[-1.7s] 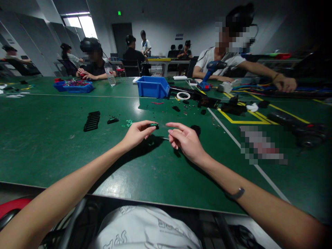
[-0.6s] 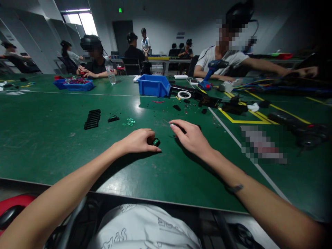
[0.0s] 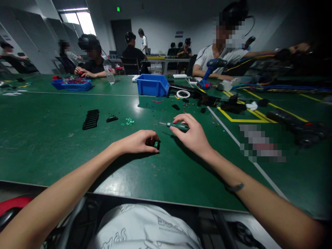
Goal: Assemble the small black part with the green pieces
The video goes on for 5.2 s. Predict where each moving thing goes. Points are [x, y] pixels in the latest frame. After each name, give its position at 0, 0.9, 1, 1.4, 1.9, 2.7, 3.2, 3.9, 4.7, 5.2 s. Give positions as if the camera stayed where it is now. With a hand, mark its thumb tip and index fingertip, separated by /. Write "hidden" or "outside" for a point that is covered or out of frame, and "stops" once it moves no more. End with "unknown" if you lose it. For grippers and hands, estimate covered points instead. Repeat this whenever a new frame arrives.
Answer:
green-handled screwdriver: [175, 126] [163, 118] [162, 116] [155, 137] [156, 139] [156, 139] [156, 140] hidden hidden hidden
left hand: [160, 153]/[159, 144] [160, 157]/[160, 144] [160, 157]/[160, 144] [160, 155]/[158, 146] [160, 154]/[156, 147] [160, 154]/[156, 147] [160, 154]/[156, 147] [160, 148]/[159, 147] [159, 140]/[161, 144] unknown
right hand: [173, 127]/[174, 124] [164, 103]/[168, 101] [161, 98]/[166, 104] [153, 113]/[165, 123] [151, 116]/[163, 125] [151, 116]/[163, 126] [152, 117]/[163, 127] [152, 118]/[163, 128] [154, 117]/[165, 127] [156, 117]/[167, 127]

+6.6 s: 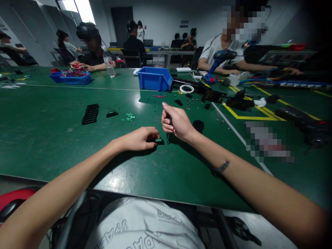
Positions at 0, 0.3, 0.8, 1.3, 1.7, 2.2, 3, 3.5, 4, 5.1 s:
small black part with green pieces: [159, 141] [160, 136] [157, 127] [156, 127] [157, 130] [157, 132] [157, 129] [158, 128] [159, 130] [159, 127]
green-handled screwdriver: [169, 124] [173, 130] [181, 136] [179, 139] stops
left hand: [155, 145]/[160, 142] [158, 139]/[159, 136] [157, 131]/[157, 129] [157, 131]/[156, 129] [160, 134]/[158, 132] [160, 136]/[157, 134] [158, 133]/[157, 130] [159, 133]/[156, 131] [162, 135]/[159, 132] [161, 131]/[164, 126]
right hand: [162, 102]/[166, 115] [164, 116]/[169, 121] [166, 122]/[165, 125] [162, 127]/[162, 127] [159, 127]/[165, 130] [159, 128]/[163, 130] [160, 125]/[166, 129] stops

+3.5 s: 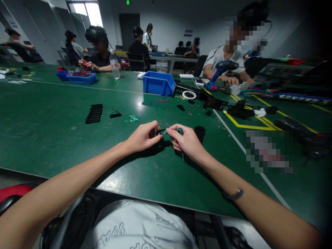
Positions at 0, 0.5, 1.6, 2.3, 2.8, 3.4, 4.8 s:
left hand: [163, 136]/[160, 134] [166, 138]/[163, 135] [165, 134]/[168, 129] stops

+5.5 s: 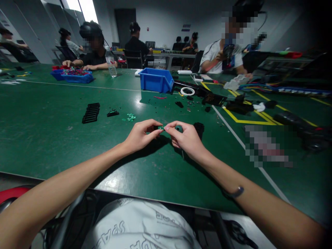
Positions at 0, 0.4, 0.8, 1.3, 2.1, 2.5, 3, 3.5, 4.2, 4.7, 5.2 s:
small black part with green pieces: [161, 127] [161, 128] [161, 128] [162, 128] [164, 141] stops
green-handled screwdriver: [181, 142] [182, 141] [182, 141] [182, 141] [185, 142] [186, 145] stops
left hand: [163, 132]/[164, 127] [163, 132]/[164, 127] [163, 132]/[164, 127] [163, 133]/[164, 127] [166, 143]/[166, 141] [157, 141]/[168, 137] [166, 148]/[162, 141] [160, 146]/[166, 138] [166, 142]/[166, 139] [164, 146]/[167, 141] [163, 144]/[165, 141]
right hand: [164, 126]/[167, 130] [165, 127]/[167, 130] [165, 127]/[168, 131] [166, 126]/[169, 129] [169, 121]/[172, 123] [168, 126]/[169, 126] [170, 144]/[169, 147] [170, 145]/[168, 148] [170, 144]/[167, 145] [171, 144]/[167, 145] [168, 145]/[165, 142]

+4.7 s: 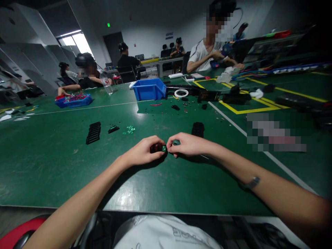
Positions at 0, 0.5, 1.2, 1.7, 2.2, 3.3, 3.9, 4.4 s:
green-handled screwdriver: [187, 148] [187, 149] [184, 150] [184, 149] [185, 150] [162, 135] [164, 140] [164, 142]
right hand: [171, 150]/[169, 152] [169, 152]/[166, 149] [167, 155]/[163, 148] [167, 155]/[162, 148] [167, 156]/[162, 148] [152, 112]/[168, 126] [153, 115]/[168, 129] [153, 118]/[167, 130]

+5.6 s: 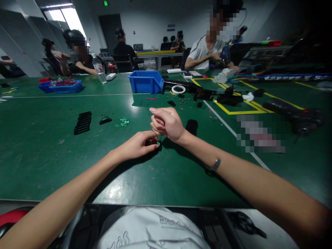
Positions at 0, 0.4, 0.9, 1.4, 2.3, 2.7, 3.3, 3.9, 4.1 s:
green-handled screwdriver: [162, 135] [171, 129] [175, 132] [170, 139] stops
right hand: [151, 108]/[166, 123] [152, 105]/[167, 120] [164, 142]/[159, 137] [160, 152]/[161, 143] [161, 151]/[160, 141] stops

